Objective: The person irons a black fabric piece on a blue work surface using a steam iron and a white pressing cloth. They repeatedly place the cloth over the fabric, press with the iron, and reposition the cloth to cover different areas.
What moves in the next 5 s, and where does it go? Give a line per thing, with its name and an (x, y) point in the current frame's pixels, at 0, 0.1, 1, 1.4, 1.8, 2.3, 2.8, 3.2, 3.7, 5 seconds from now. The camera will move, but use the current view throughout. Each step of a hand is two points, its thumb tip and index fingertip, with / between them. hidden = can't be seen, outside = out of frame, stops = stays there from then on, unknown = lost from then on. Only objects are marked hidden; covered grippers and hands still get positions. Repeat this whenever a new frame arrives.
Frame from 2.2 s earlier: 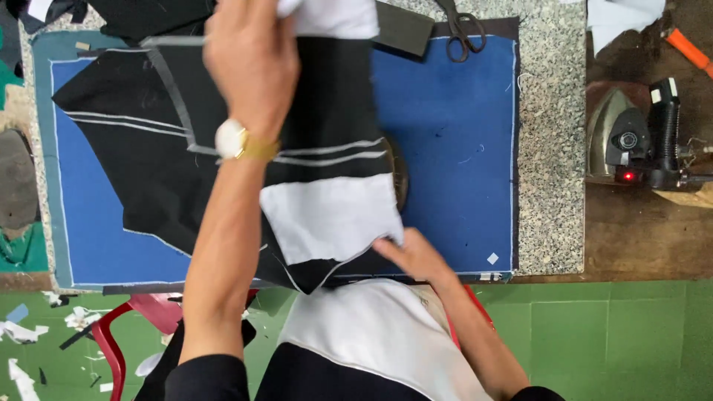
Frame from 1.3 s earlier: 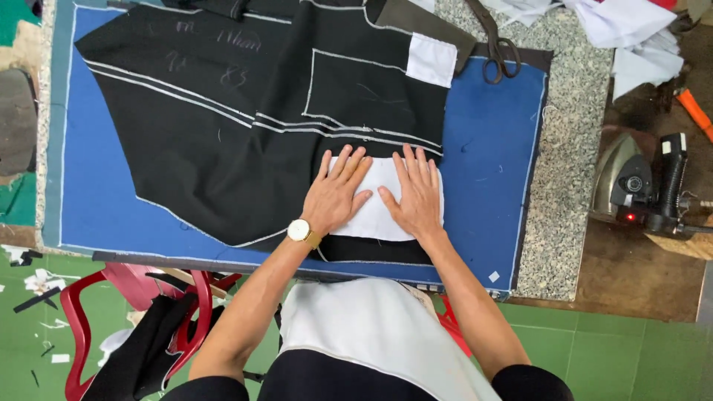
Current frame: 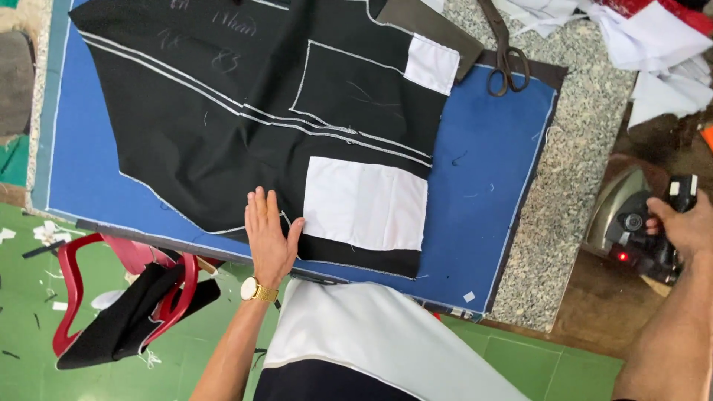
black fabric piece with white pocket patches: (329, 134) (329, 134) (329, 134) (329, 134) (329, 134) (329, 134) (329, 134) (329, 134) (337, 128) (333, 117)
steam iron: (637, 223) (639, 223) (404, 219) (332, 177) (330, 172) (343, 172) (363, 227) (393, 275) (476, 311) (330, 170)
left hand: (301, 219)/(272, 192) (303, 219)/(274, 192) (333, 208)/(300, 166) (335, 217)/(294, 161) (314, 211)/(276, 165) (294, 201)/(280, 165) (281, 187)/(279, 162) (295, 176)/(284, 151) (390, 201)/(386, 161) (322, 226)/(284, 166)
right hand: (650, 197)/(668, 197) (652, 196)/(668, 203) (384, 202)/(410, 167) (302, 184)/(326, 158) (281, 179)/(311, 163) (300, 185)/(328, 174) (321, 255)/(345, 238) (364, 292)/(384, 277) (470, 297)/(483, 301) (311, 152)/(337, 159)

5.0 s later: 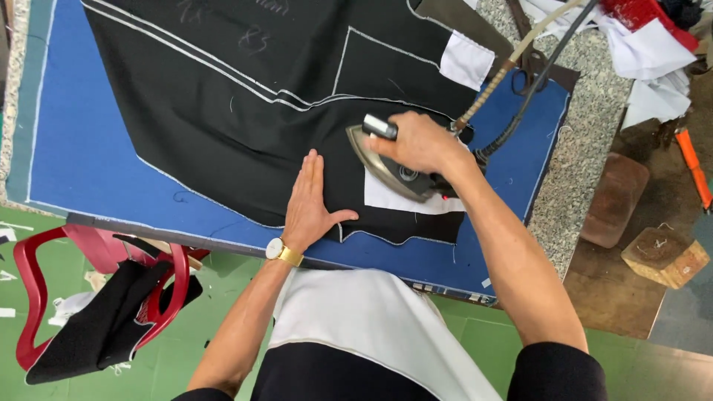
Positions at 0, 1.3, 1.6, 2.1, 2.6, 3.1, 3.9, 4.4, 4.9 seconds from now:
black fabric piece with white pocket patches: (351, 106) (350, 109) (352, 106) (359, 109) (359, 112) (360, 109) (364, 107) (361, 102) (369, 100)
steam iron: (403, 162) (409, 219) (425, 244) (503, 280) (504, 267) (505, 267) (507, 266) (433, 202) (398, 182)
left hand: (359, 217)/(321, 155) (318, 164)/(305, 159) (323, 164)/(308, 157) (289, 138)/(286, 142) (341, 166)/(329, 138) (343, 157)/(325, 125) (384, 188)/(375, 147) (346, 196)/(339, 162) (288, 131)/(306, 136)
right hand: (370, 142)/(393, 150) (370, 242)/(382, 232) (391, 269)/(406, 263) (491, 282)/(499, 287) (498, 263)/(507, 262) (499, 258)/(508, 265) (495, 256)/(507, 263) (405, 206)/(424, 196) (356, 202)/(369, 187)

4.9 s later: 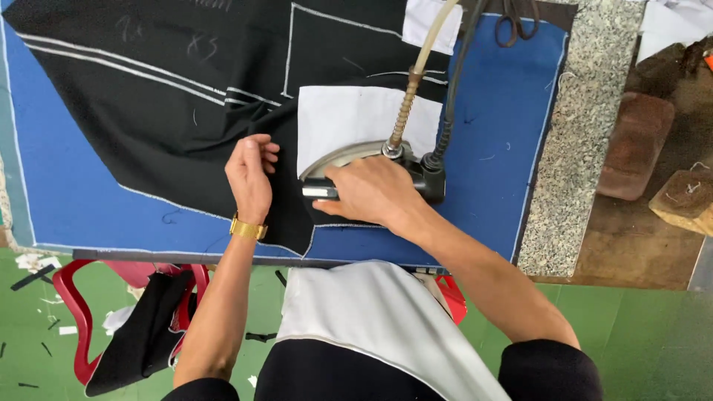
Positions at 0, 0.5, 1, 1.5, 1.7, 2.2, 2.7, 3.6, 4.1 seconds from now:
black fabric piece with white pocket patches: (329, 89) (331, 90) (334, 89) (338, 91) (335, 97) (325, 123) (326, 118) stops
steam iron: (370, 176) (436, 192) (502, 212) (512, 192) (512, 192) (512, 192) (512, 192) (504, 188) (442, 194)
left hand: (247, 140)/(270, 140) (295, 176)/(288, 179) (302, 183)/(293, 189) (301, 184)/(294, 190) (295, 190)/(288, 198) (281, 212)/(270, 202) (364, 178)/(359, 140) (363, 178)/(358, 140) (358, 180)/(348, 141)
right hand: (324, 207)/(339, 187) (409, 208)/(427, 208) (486, 193)/(503, 203) (426, 196)/(447, 175) (414, 208)/(423, 204) (436, 216)/(449, 203) (368, 188)/(392, 148) (491, 168)/(506, 144) (408, 192)/(421, 157)

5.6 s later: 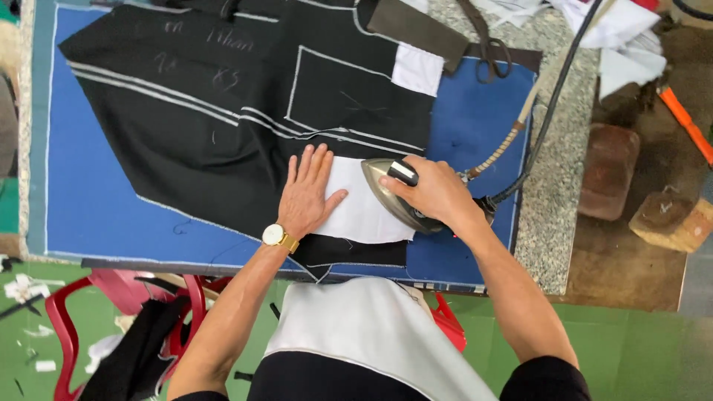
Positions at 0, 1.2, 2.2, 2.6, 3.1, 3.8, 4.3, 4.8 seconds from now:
black fabric piece with white pocket patches: (332, 136) (332, 136) (329, 141) (360, 130) (339, 121) (330, 119) stops
steam iron: (414, 196) (368, 196) (483, 259) (488, 245) (494, 236) (392, 151) (377, 145) (395, 175)
left hand: (349, 190)/(331, 152) (229, 147)/(243, 133) (378, 145)/(380, 138) (380, 88)/(380, 68) (342, 202)/(322, 173) (356, 196)/(329, 155) (350, 197)/(321, 154) (289, 180)/(280, 167)
right hand: (387, 179)/(400, 171) (317, 208)/(330, 205) (466, 238)/(475, 236) (474, 219)/(484, 216) (480, 217)/(495, 198) (360, 120)/(374, 110) (340, 125)/(353, 118) (347, 197)/(357, 190)

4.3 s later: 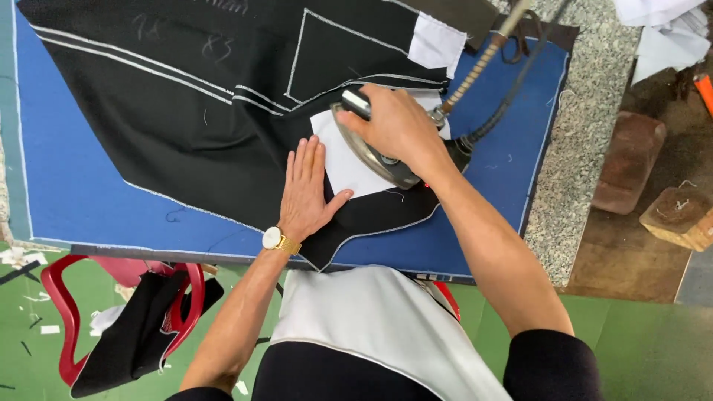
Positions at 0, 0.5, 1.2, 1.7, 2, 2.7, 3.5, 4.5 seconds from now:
black fabric piece with white pocket patches: (332, 101) (332, 101) (336, 104) (325, 113) (326, 113) (320, 110) (320, 110) (323, 116)
steam iron: (388, 143) (407, 178) (441, 251) (497, 258) (497, 248) (406, 210) (403, 171) (495, 227)
left hand: (354, 193)/(324, 145) (288, 174)/(278, 159) (309, 178)/(296, 182) (250, 171)/(230, 160) (380, 186)/(366, 152) (343, 192)/(317, 154) (340, 192)/(311, 148) (360, 239)/(349, 209)
right hand: (346, 121)/(361, 111) (353, 203)/(364, 193) (417, 271)/(419, 252) (480, 239)/(494, 217) (478, 239)/(497, 204) (380, 199)/(393, 157) (385, 140)/(402, 121) (493, 198)/(503, 193)

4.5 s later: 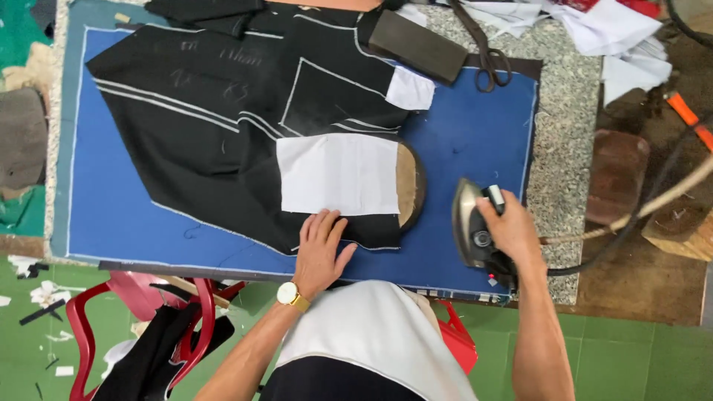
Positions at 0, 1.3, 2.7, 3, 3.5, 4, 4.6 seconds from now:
black fabric piece with white pocket patches: (321, 136) (316, 141) (326, 144) (323, 139) (313, 136) (319, 136) (336, 138)
steam iron: (483, 231) (510, 180) (436, 205) (354, 192) (341, 161) (371, 174) (478, 230)
left hand: (356, 245)/(345, 218) (388, 242)/(386, 237) (338, 242)/(333, 223) (313, 241)/(310, 230) (268, 211)/(266, 204) (279, 212)/(279, 205) (305, 175)/(307, 166)
right hand: (477, 201)/(489, 199) (514, 138)/(520, 155) (414, 183)/(432, 164) (313, 198)/(322, 176) (301, 154)/(314, 141) (333, 166)/(350, 163) (468, 202)/(479, 199)

